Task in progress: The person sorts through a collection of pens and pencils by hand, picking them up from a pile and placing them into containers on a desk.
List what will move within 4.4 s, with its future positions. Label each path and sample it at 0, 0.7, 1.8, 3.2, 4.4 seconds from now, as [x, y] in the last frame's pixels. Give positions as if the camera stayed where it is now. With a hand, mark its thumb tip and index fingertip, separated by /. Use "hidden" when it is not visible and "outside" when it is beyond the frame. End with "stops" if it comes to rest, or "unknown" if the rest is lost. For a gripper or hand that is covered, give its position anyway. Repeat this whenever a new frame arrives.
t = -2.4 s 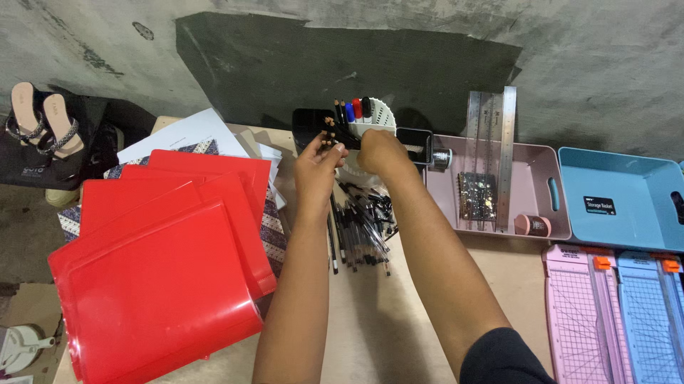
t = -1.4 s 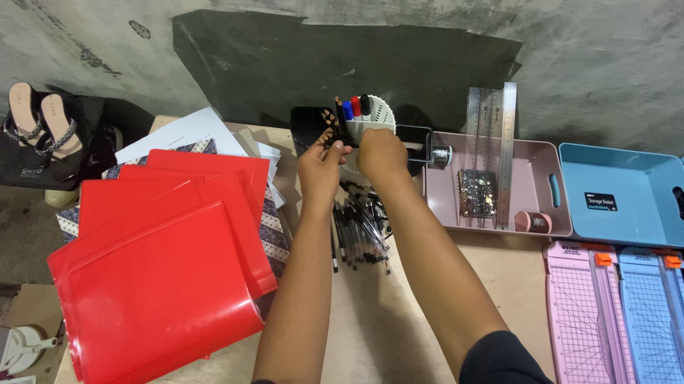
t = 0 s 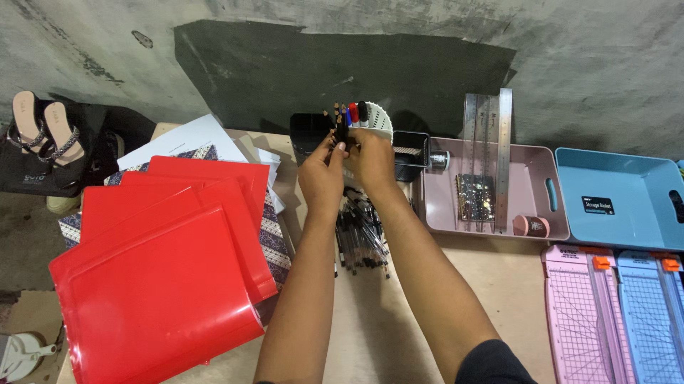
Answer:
black pencil with white end band: [336, 261] [336, 261] [336, 261] [346, 347] hidden
clear pen with black cap: hidden hidden hidden [322, 310] outside
left hand: [341, 144]/[335, 132] [345, 145]/[337, 129] [325, 163]/[308, 147] [321, 309]/[314, 302] [355, 371]/[367, 357]
right hand: [351, 146]/[346, 133] [352, 144]/[349, 133] [351, 151]/[351, 144] [358, 293]/[360, 286] outside/[465, 368]

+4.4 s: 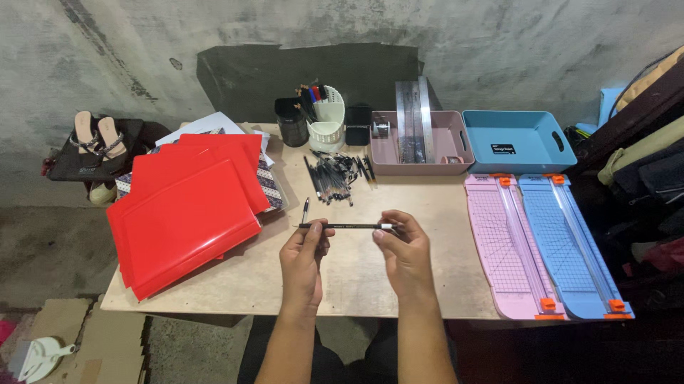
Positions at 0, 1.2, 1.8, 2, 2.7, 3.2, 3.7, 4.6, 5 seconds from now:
black pencil with white end band: [347, 226] [342, 232] [325, 214] [332, 222] [381, 240] [370, 232] [380, 228] [333, 240] [332, 230]
left hand: [317, 227]/[326, 224] [317, 232]/[326, 230] [345, 234]/[351, 229] [346, 236]/[352, 238] [360, 264]/[365, 271] [328, 241]/[331, 237] [340, 243]/[342, 239] [331, 231]/[337, 226] [306, 227]/[319, 226]
right hand: [377, 234]/[385, 216] [381, 227]/[380, 225] [354, 245]/[354, 245] [361, 240]/[359, 240] [387, 230]/[385, 231] [416, 218]/[403, 223] [397, 222]/[395, 219] [351, 253]/[344, 252] [379, 234]/[375, 229]

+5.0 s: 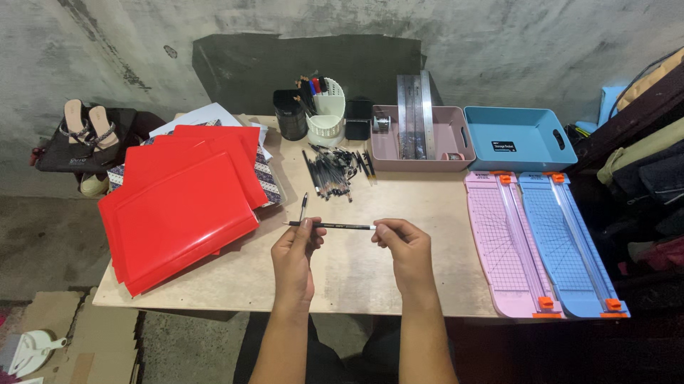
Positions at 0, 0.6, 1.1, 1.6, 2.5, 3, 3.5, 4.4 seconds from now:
black pencil with white end band: [335, 225] [341, 223] [340, 223] [369, 224] [347, 224] [342, 224] [348, 221] [351, 222]
left hand: [306, 222]/[318, 221] [301, 222]/[316, 222] [303, 223]/[313, 219] [327, 227]/[334, 222] [311, 228]/[319, 222] [305, 227]/[310, 221] [312, 229]/[317, 222] [306, 229]/[312, 223]
right hand: [379, 230]/[375, 225] [388, 224]/[384, 218] [384, 228]/[382, 220] [350, 227]/[351, 219] [395, 217]/[383, 220] [386, 224]/[381, 216] [386, 218]/[383, 209] [374, 218]/[375, 217]

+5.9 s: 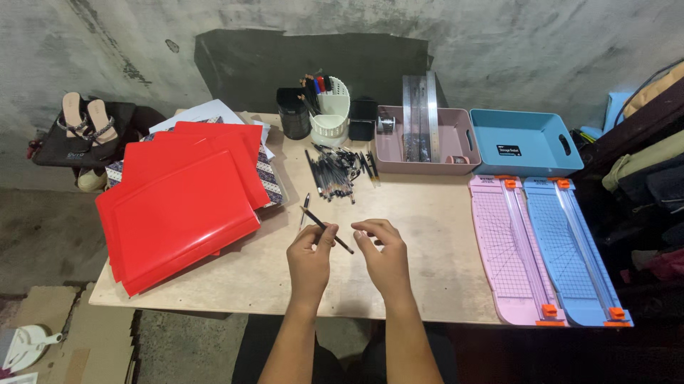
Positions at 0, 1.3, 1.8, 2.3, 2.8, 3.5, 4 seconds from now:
black pencil with white end band: [327, 229] [323, 90] [312, 102] [312, 105] hidden hidden hidden
black pencil with white end band: [312, 171] [312, 171] [306, 172] [307, 184] [310, 176] [334, 189] [347, 217]
left hand: [335, 227]/[335, 232] [302, 175]/[301, 168] [306, 159]/[298, 160] [305, 164]/[299, 166] [308, 149]/[302, 155] [310, 180]/[313, 181] [313, 220]/[318, 218]
right hand: [356, 235]/[354, 227] [324, 94]/[326, 89] [317, 104]/[318, 98] [318, 109]/[316, 105] [337, 145]/[338, 141] [366, 200]/[363, 195] [379, 214]/[374, 213]

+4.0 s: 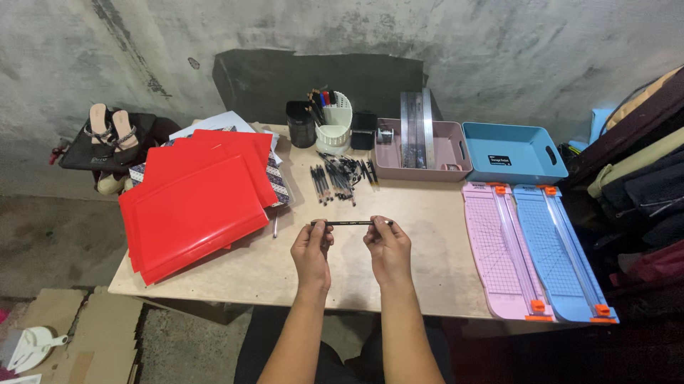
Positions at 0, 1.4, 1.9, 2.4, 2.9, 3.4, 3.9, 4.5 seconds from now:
black pencil with white end band: [351, 223] [357, 224] [357, 224] [354, 225] [369, 229] [355, 226] [313, 218] [330, 222]
left hand: [319, 225]/[324, 224] [327, 228]/[332, 224] [327, 227]/[333, 222] [325, 225]/[329, 223] [335, 230]/[339, 227] [325, 225]/[331, 223] [282, 218]/[287, 219] [331, 218]/[334, 217]
right hand: [379, 221]/[375, 220] [376, 220]/[376, 220] [391, 220]/[389, 219] [386, 225]/[384, 216] [348, 229]/[348, 226] [370, 223]/[369, 222] [403, 227]/[400, 223] [358, 249]/[358, 245]

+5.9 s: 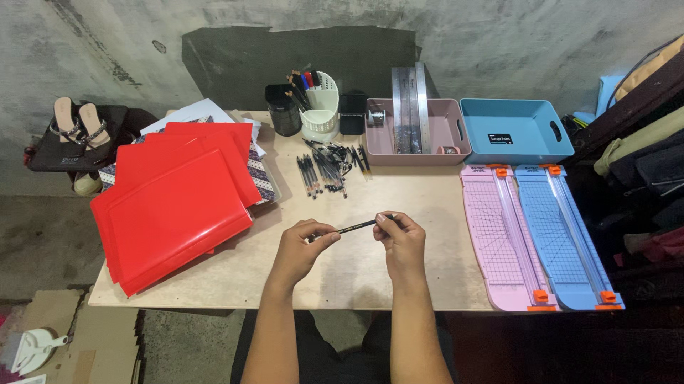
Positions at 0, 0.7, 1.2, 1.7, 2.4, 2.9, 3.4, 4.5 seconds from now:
black pencil with white end band: [353, 227] [351, 226] [327, 226] [335, 215] [330, 199] [326, 222] [375, 209] [306, 97]
left hand: [339, 239]/[336, 235] [331, 236]/[330, 231] [302, 214]/[303, 208] [340, 216]/[343, 211] [344, 220]/[344, 224] [303, 209]/[305, 211] [333, 221]/[337, 222] [292, 115]/[275, 104]
right hand: [381, 218]/[380, 216] [391, 216]/[390, 214] [360, 239]/[362, 238] [358, 236]/[359, 236] [343, 239]/[341, 230] [355, 240]/[352, 232] [371, 217]/[374, 206] [309, 105]/[310, 99]

